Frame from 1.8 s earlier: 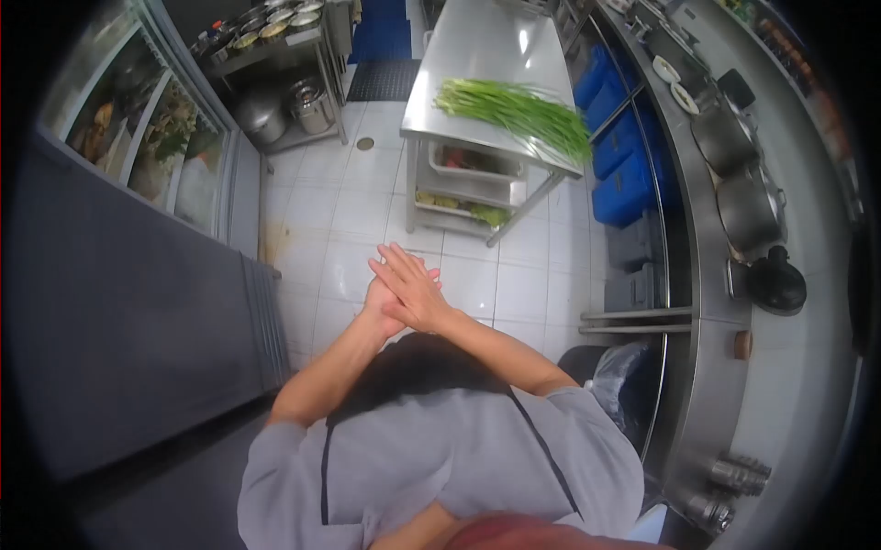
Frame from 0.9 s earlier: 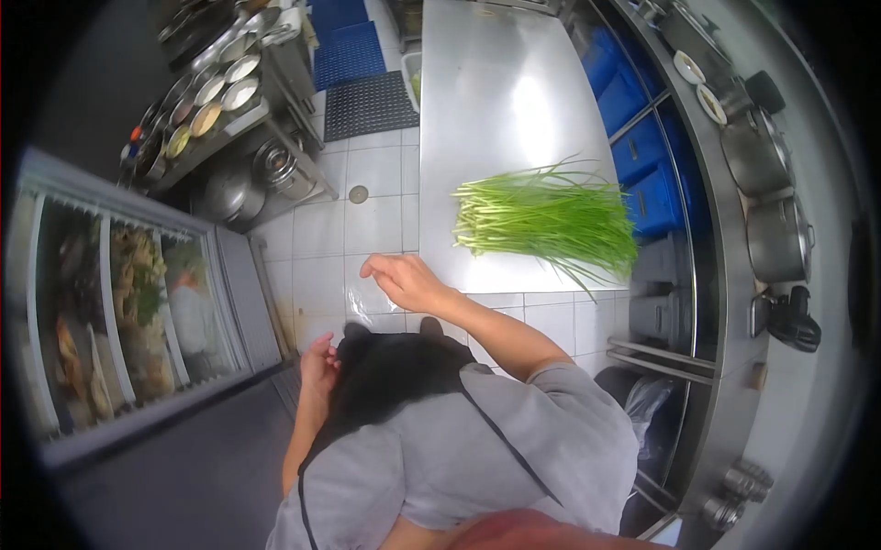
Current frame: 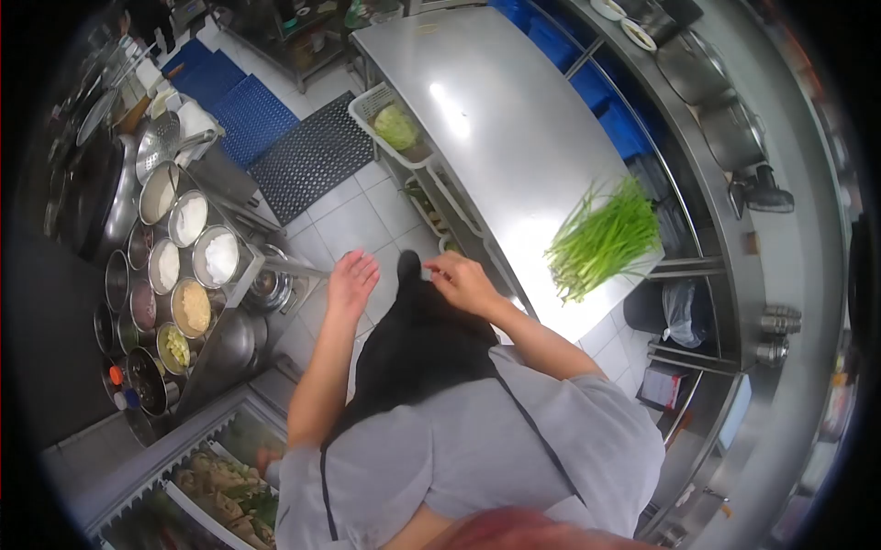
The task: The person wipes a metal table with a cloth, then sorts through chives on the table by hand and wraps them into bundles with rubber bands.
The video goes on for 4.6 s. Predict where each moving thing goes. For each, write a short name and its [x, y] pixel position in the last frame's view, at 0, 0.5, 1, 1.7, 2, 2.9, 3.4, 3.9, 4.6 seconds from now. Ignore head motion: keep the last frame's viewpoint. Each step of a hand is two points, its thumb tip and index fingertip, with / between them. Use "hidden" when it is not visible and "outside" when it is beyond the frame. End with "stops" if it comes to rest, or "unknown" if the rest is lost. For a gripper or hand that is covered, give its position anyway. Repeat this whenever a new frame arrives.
pale yellow cloth: hidden hidden [327, 4] [327, 4] [328, 6] [320, 18] [374, 7] [430, 72] [403, 36]
yellow rubber band: hidden [429, 20] [429, 20] [429, 20] [429, 20] [429, 20] [429, 20] [425, 23] [382, 32]
left hand: [349, 255]/[361, 250] [351, 142]/[355, 141] [312, 79]/[314, 79] [336, 13]/[330, 8] [333, 17]/[331, 9] [329, 26]/[329, 29] [371, 2]/[366, 10] [428, 31]/[429, 29] [334, 17]/[334, 15]
right hand: [434, 274]/[427, 266] [389, 94]/[386, 89] [345, 23]/[348, 16] [357, 47]/[362, 38] [360, 51]/[364, 43] [348, 43]/[360, 33] [392, 15]/[401, 13] [409, 80]/[428, 65] [379, 35]/[389, 22]

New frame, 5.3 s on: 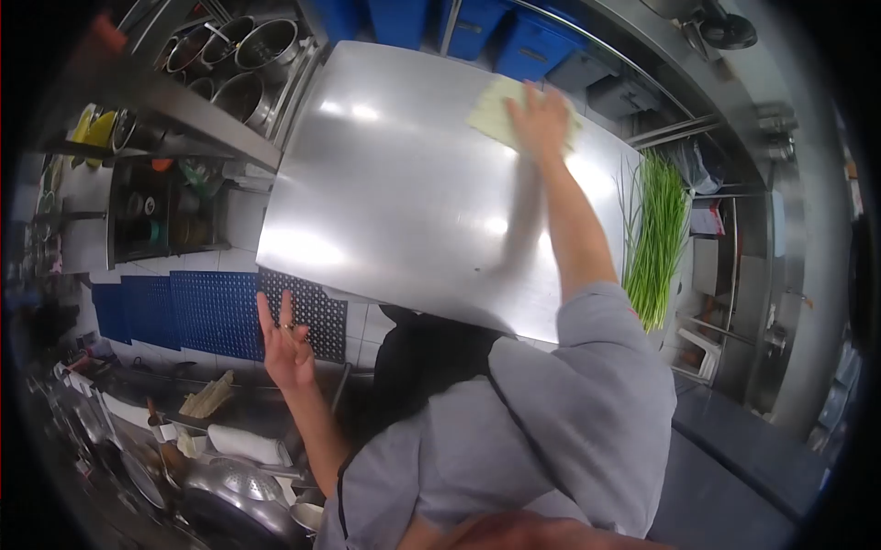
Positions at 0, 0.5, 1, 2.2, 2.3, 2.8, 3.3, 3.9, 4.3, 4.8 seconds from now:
bunch of green chives: [657, 236] [657, 236] [657, 236] [650, 247] [649, 248] [650, 250] [651, 248] [651, 240] [655, 248] [619, 191]
pale yellow cloth: [520, 117] [431, 190] [534, 260] [581, 288] stops
yellow rubber band: [279, 327] [283, 308] hidden hidden hidden hidden hidden hidden hidden hidden
left hand: [270, 329]/[260, 296] [275, 309]/[269, 268] [307, 281]/[305, 237] [636, 283]/[624, 269] [632, 285]/[621, 267] [633, 287]/[627, 258] [648, 276]/[635, 270] [667, 274]/[658, 276] [660, 275]/[657, 276] [658, 214]/[653, 206]
right hand: [508, 100]/[531, 81] [382, 214]/[386, 170] [496, 240]/[525, 209] [651, 290]/[655, 283] [651, 296]/[653, 289] [656, 298]/[658, 292] [644, 278]/[643, 282] [632, 290]/[651, 275] [647, 302]/[662, 285] [591, 292]/[596, 276]

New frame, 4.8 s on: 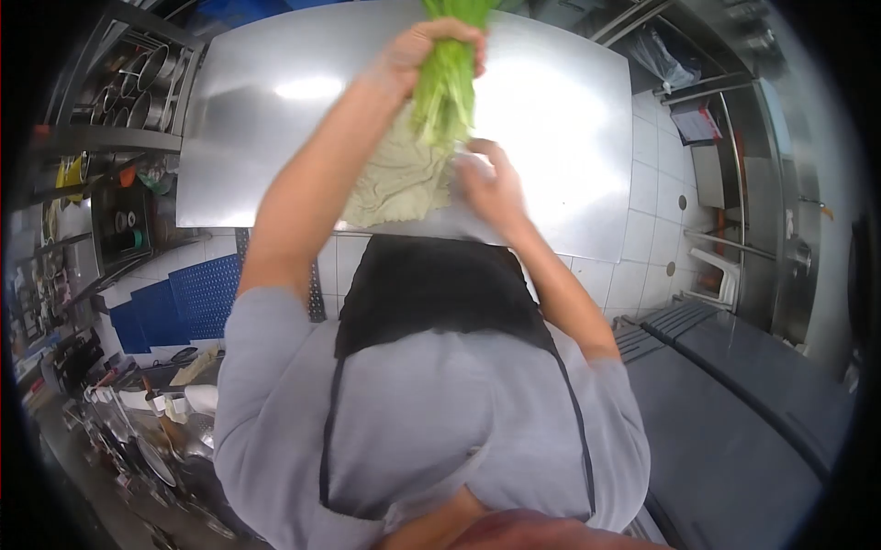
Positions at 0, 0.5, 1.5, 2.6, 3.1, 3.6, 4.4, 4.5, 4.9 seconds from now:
bunch of green chives: [452, 41] [307, 35] [320, 24] [185, 110] [197, 90] [193, 77] [403, 97] [424, 101] [497, 127]
pale yellow cloth: [399, 179] [514, 98] [447, 169] [608, 218] [375, 179] [319, 289] [312, 166] stops
left hand: [474, 33]/[486, 35] [309, 74]/[337, 58] [302, 69]/[339, 50] [190, 144]/[217, 112] [202, 103]/[235, 72] [197, 92]/[227, 57] [454, 102]/[452, 106] [486, 105]/[476, 110] [546, 146]/[530, 144]
right hand: [459, 165]/[468, 148] [486, 87]/[507, 61] [427, 163]/[430, 134] [594, 195]/[614, 186] [327, 199]/[334, 154] [310, 277]/[311, 273] [449, 155]/[445, 102] [499, 161]/[481, 110] [570, 139]/[547, 122]

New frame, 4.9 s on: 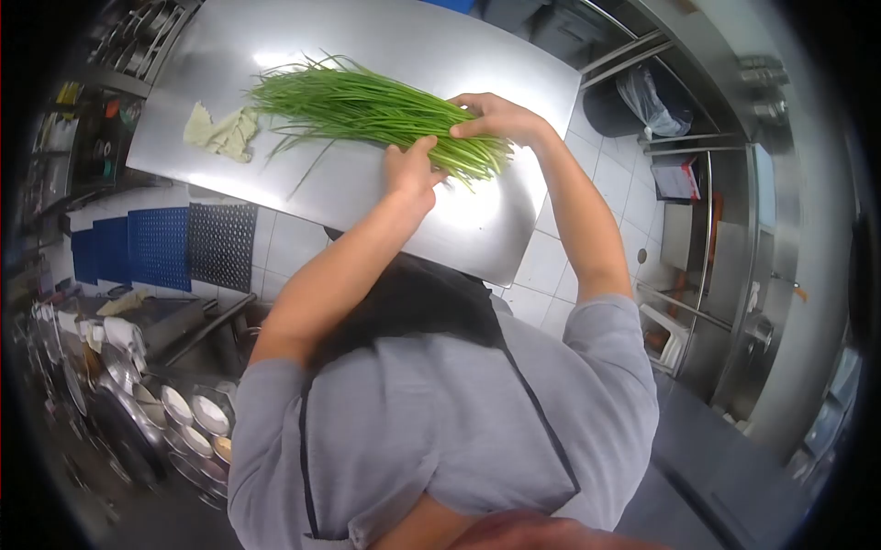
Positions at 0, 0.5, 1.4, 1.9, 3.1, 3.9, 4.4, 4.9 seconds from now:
bunch of green chives: [379, 113] [401, 118] [404, 119] [419, 117] [417, 117] [415, 110] [421, 111] [423, 118]
yellow rubber band: hidden hidden [375, 175] [399, 129] [409, 86] [402, 147] [398, 136] [381, 178]
left hand: [430, 138]/[419, 136] [430, 151]/[427, 162] [407, 189]/[405, 158] [436, 157]/[434, 124] [442, 113]/[443, 85] [434, 176]/[440, 146] [429, 167]/[436, 129] [417, 200]/[423, 175]
right hand: [457, 132]/[442, 116] [473, 126]/[472, 109] [487, 140]/[484, 131] [506, 117]/[501, 101] [480, 112]/[478, 101] [474, 140]/[468, 126] [492, 111]/[494, 104] [488, 146]/[488, 139]

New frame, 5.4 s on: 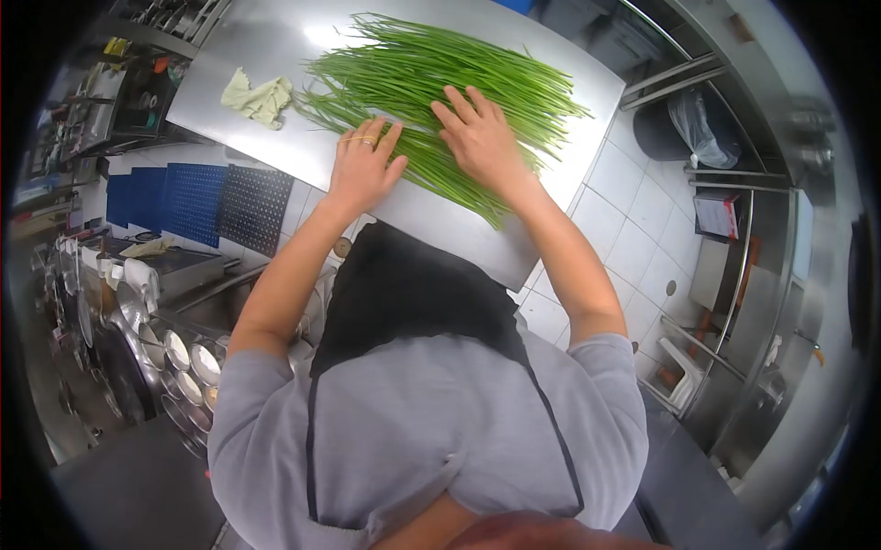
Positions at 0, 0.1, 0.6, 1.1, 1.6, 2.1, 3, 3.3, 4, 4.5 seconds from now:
yellow rubber band: [362, 136] [356, 124] [333, 109] [367, 81] [358, 94] [383, 114] [396, 119] [393, 118] [360, 92] [384, 73]
left hand: [402, 161]/[397, 124] [397, 143]/[392, 106] [370, 130]/[366, 100] [398, 108]/[402, 74] [392, 127]/[400, 90] [402, 154]/[413, 132] [415, 152]/[422, 134] [415, 152]/[422, 136] [389, 113]/[392, 101] [404, 105]/[405, 99]
right hand: [445, 130]/[441, 101] [436, 109]/[438, 83] [424, 105]/[417, 87] [466, 64]/[460, 54] [506, 115]/[507, 106] [503, 154]/[502, 149] [488, 121]/[491, 121] [491, 120]/[493, 115] [423, 109]/[424, 106] [427, 108]/[427, 103]

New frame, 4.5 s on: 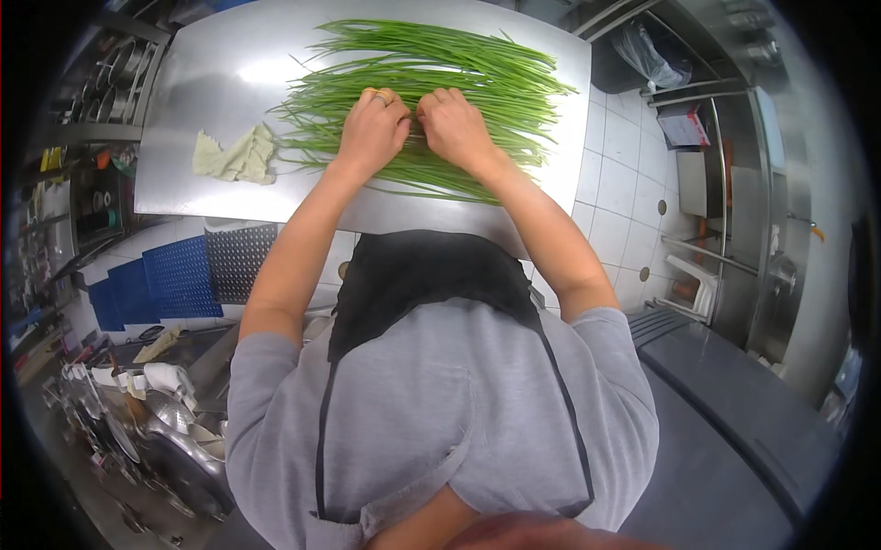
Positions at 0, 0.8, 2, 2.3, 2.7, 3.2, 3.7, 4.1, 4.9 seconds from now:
yellow rubber band: [374, 94] [403, 104] [475, 110] hidden hidden hidden hidden hidden hidden
single thin wilted chive strand: hidden [454, 107] [624, 144] [610, 145] [599, 166] [564, 204] [621, 178] [635, 152] hidden
left hand: [405, 121]/[404, 115] [434, 127]/[427, 86] [499, 147]/[504, 106] [582, 173]/[578, 158] [570, 180]/[561, 173] [562, 195]/[554, 200] [614, 199]/[604, 192] [585, 180]/[577, 170] [488, 172]/[463, 136]
right hand: [429, 119]/[427, 114] [458, 107]/[458, 102] [660, 143]/[656, 143] [633, 136]/[629, 136] [626, 159]/[623, 158] [583, 202]/[580, 197] [629, 181]/[623, 178] [627, 153]/[627, 153] [593, 201]/[583, 200]

